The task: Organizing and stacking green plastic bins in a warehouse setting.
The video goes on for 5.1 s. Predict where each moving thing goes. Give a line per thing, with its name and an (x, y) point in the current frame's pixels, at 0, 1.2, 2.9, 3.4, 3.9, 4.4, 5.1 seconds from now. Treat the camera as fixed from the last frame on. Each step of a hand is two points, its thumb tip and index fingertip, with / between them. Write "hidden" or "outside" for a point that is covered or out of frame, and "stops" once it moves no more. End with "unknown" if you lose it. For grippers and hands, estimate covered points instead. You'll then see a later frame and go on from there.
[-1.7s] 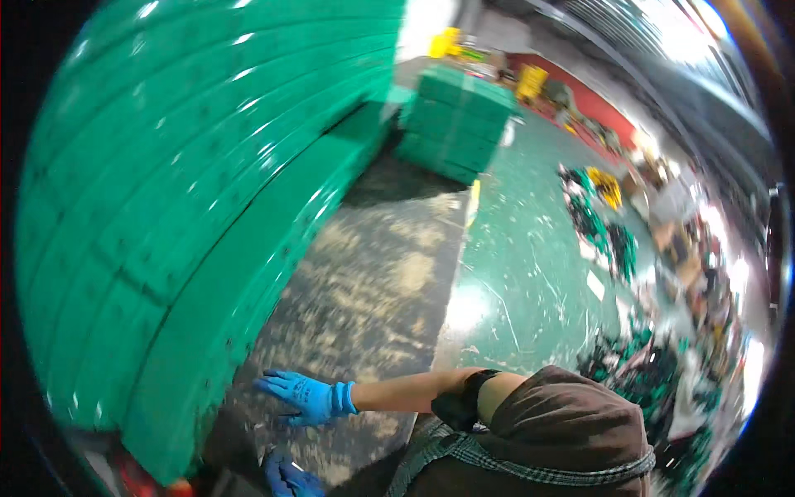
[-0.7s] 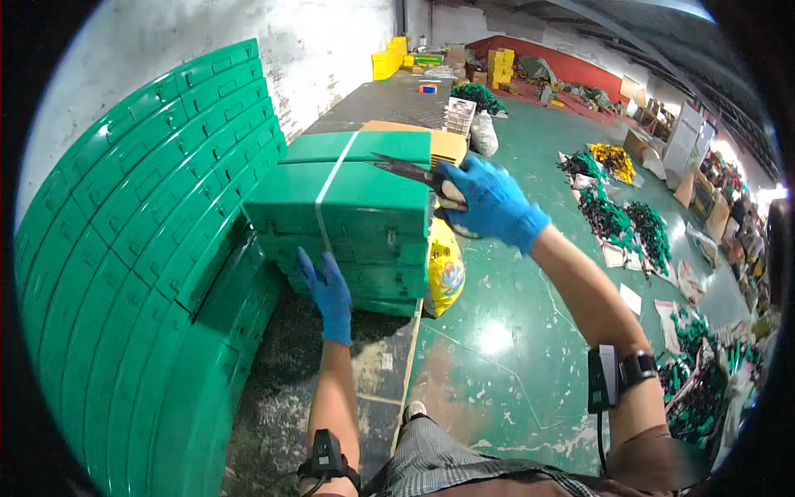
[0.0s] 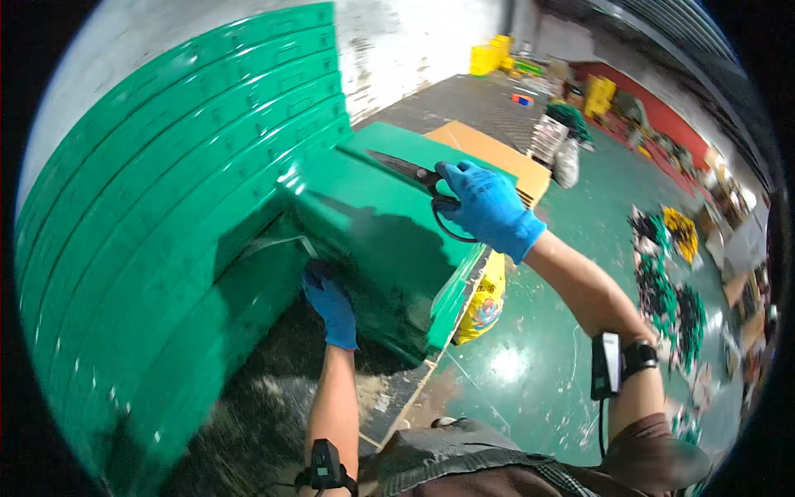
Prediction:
green lidded box: (379, 224) (379, 224) (379, 224) (373, 233) (352, 312) (249, 462) outside
left hand: (321, 268)/(319, 261) outside outside outside (251, 473)/(244, 461) (247, 444)/(235, 425) outside
right hand: (444, 198)/(442, 172) outside (295, 476)/(297, 476) (454, 283)/(470, 277) (448, 347)/(480, 301) (280, 472)/(286, 433) outside

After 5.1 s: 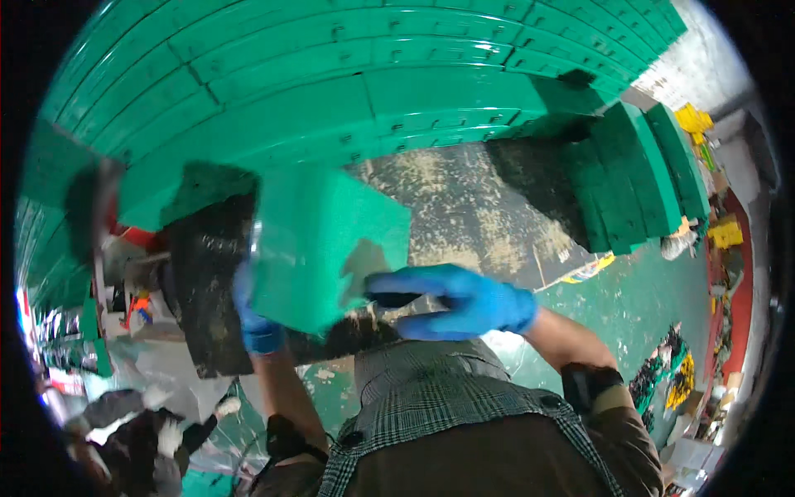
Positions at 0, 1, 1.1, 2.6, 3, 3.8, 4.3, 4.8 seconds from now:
green lidded box: (325, 248) (292, 284) (292, 282) (245, 307) (245, 307) (245, 307) (231, 320) (222, 360)
green lidded box: (634, 168) (634, 168) (634, 168) (423, 257) (396, 251) (402, 246) (344, 235) (200, 283)
left hand: (275, 263)/(282, 233) (291, 315)/(288, 301) (285, 312)/(287, 297) (335, 298)/(324, 289) (315, 301)/(311, 296) (342, 316)/(322, 289) (327, 339)/(300, 326) (302, 349)/(280, 337)
right hand: (407, 326)/(384, 265) (369, 284)/(368, 256) (372, 282)/(374, 253) (500, 261)/(492, 246) (467, 256)/(460, 248) (484, 254)/(490, 237) (447, 253)/(441, 247) (283, 277)/(293, 268)

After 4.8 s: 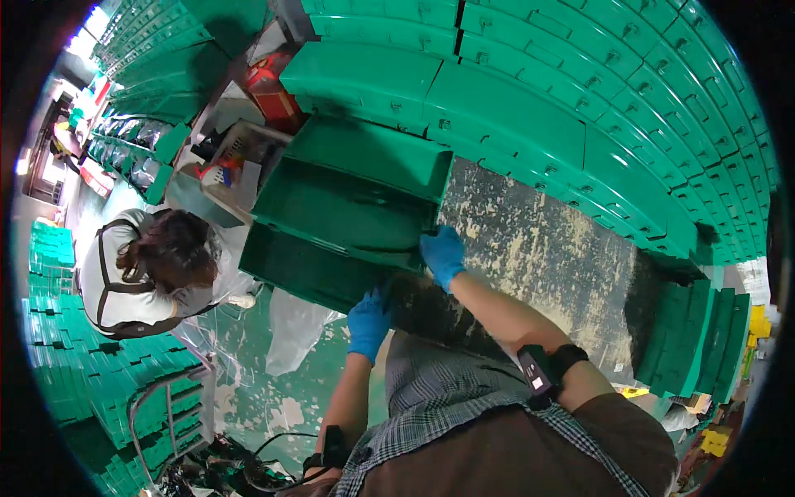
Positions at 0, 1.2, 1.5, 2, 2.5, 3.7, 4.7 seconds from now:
green lidded box: (311, 267) (374, 284) stops
green lidded box: (354, 189) (382, 184) stops
green lidded box: (689, 329) (658, 323) (560, 342) (552, 311) (514, 290) (491, 274) (491, 274)
green lidded box: (665, 333) (665, 333) (665, 333) (665, 333) (665, 333) (589, 322) (589, 312)
left hand: (391, 307)/(379, 283) (625, 349)/(638, 337) (549, 304)/(546, 296) (450, 333)/(443, 314) (418, 308)/(421, 283) (629, 364)/(638, 350) (534, 329)/(532, 316)
right hand: (425, 236)/(435, 235) (626, 379)/(650, 367) (580, 373)/(588, 354) (593, 323)/(588, 315) (538, 360)/(528, 344) (596, 388)/(610, 370) (584, 343)/(584, 333)

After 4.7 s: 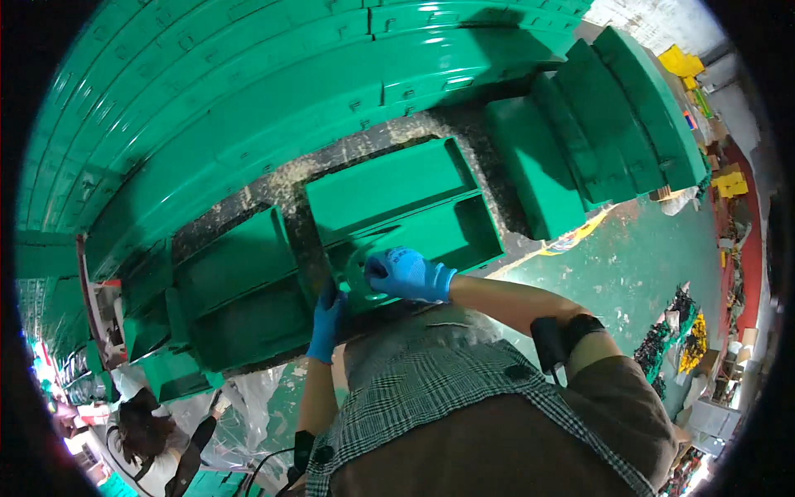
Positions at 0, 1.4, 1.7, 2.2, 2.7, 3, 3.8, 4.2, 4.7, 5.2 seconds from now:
green lidded box: (242, 292) (243, 298) (260, 343) (265, 350) stops
green lidded box: (404, 224) (369, 223) (268, 259) (241, 258) stops
green lidded box: (534, 168) (534, 168) (534, 168) (539, 160) (467, 226) (476, 209) (440, 204) (384, 232) (367, 234) (359, 240)
green lidded box: (652, 106) (652, 106) (652, 106) (652, 106) (652, 106) (652, 106) (652, 106) (652, 106) (652, 106) (661, 124)
left hand: (341, 294)/(337, 281) (291, 291)/(277, 275) (311, 357)/(297, 353) (287, 366)/(280, 358) (493, 228)/(493, 206) (365, 166)/(366, 154) (392, 281)/(374, 254) (333, 300)/(331, 276) (403, 192)/(385, 187) (554, 57)/(541, 40)
right hand: (369, 283)/(372, 268) (444, 288)/(439, 282) (341, 297)/(333, 288) (518, 216)/(551, 192) (521, 288)/(529, 245) (559, 210)/(584, 181) (424, 267)/(433, 254) (478, 257)/(467, 255) (601, 198)/(609, 172) (683, 194)/(697, 179)

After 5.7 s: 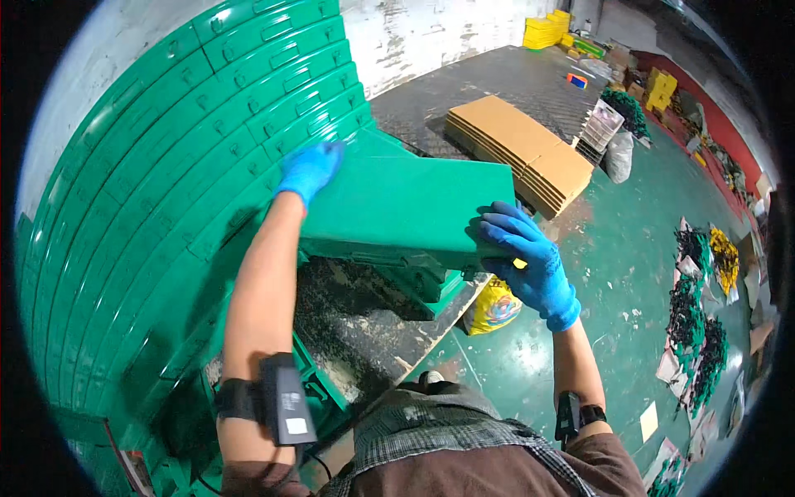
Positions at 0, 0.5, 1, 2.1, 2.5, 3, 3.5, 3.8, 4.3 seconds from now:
green lidded box: (304, 391) (304, 391) (304, 391) (304, 391) (304, 391) (304, 391) (336, 426) (342, 439) (280, 445)
green lidded box: (404, 205) (400, 193) (321, 238) (273, 358) (251, 343) (256, 374) (245, 379) (254, 384) (256, 370)
left hand: (354, 145)/(347, 148) (321, 160)/(308, 142) (296, 306)/(299, 293) (253, 412)/(252, 406) (276, 393)/(271, 388) (279, 424)/(276, 415) (317, 455)/(308, 448) (333, 474)/(328, 472) (331, 400)/(321, 386)
right hand: (488, 269)/(482, 230) (494, 253)/(491, 218) (305, 286)/(267, 241) (309, 308)/(312, 287) (265, 338)/(271, 331) (248, 368)/(243, 367) (298, 390)/(281, 385) (311, 407)/(294, 409) (394, 333)/(398, 307)

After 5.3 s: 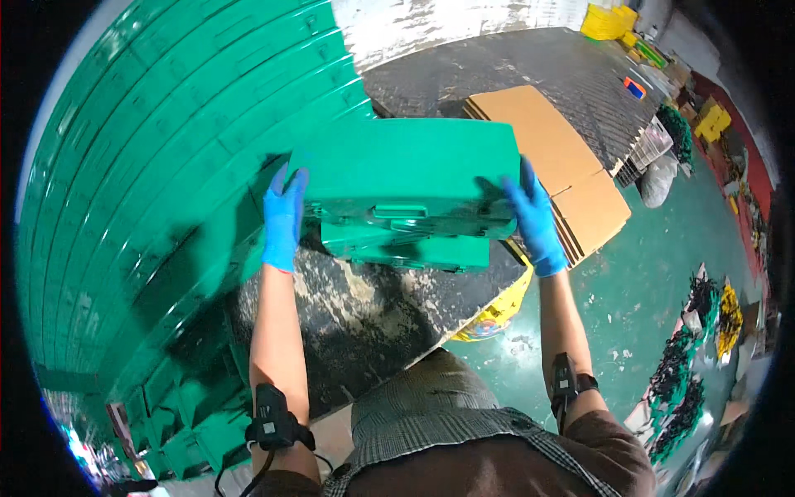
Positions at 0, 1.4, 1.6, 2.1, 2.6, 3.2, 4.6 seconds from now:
green lidded box: (404, 174) (310, 320) (310, 320) (310, 320) (327, 386) (287, 405) (341, 374)
green lidded box: (404, 244) (435, 178) (400, 187) (402, 166) (303, 280) (299, 307) (291, 312)
left hand: (303, 173)/(299, 162) (408, 143)/(399, 134) (485, 173)/(480, 150) (290, 249)/(297, 242) (368, 416)/(357, 404) (304, 413)/(281, 402) (346, 366)/(350, 351)
right hand: (506, 182)/(519, 155) (523, 211)/(524, 192) (494, 229)/(493, 208) (434, 203)/(429, 178) (358, 340)/(346, 330) (326, 357)/(321, 343) (384, 283)/(386, 251)

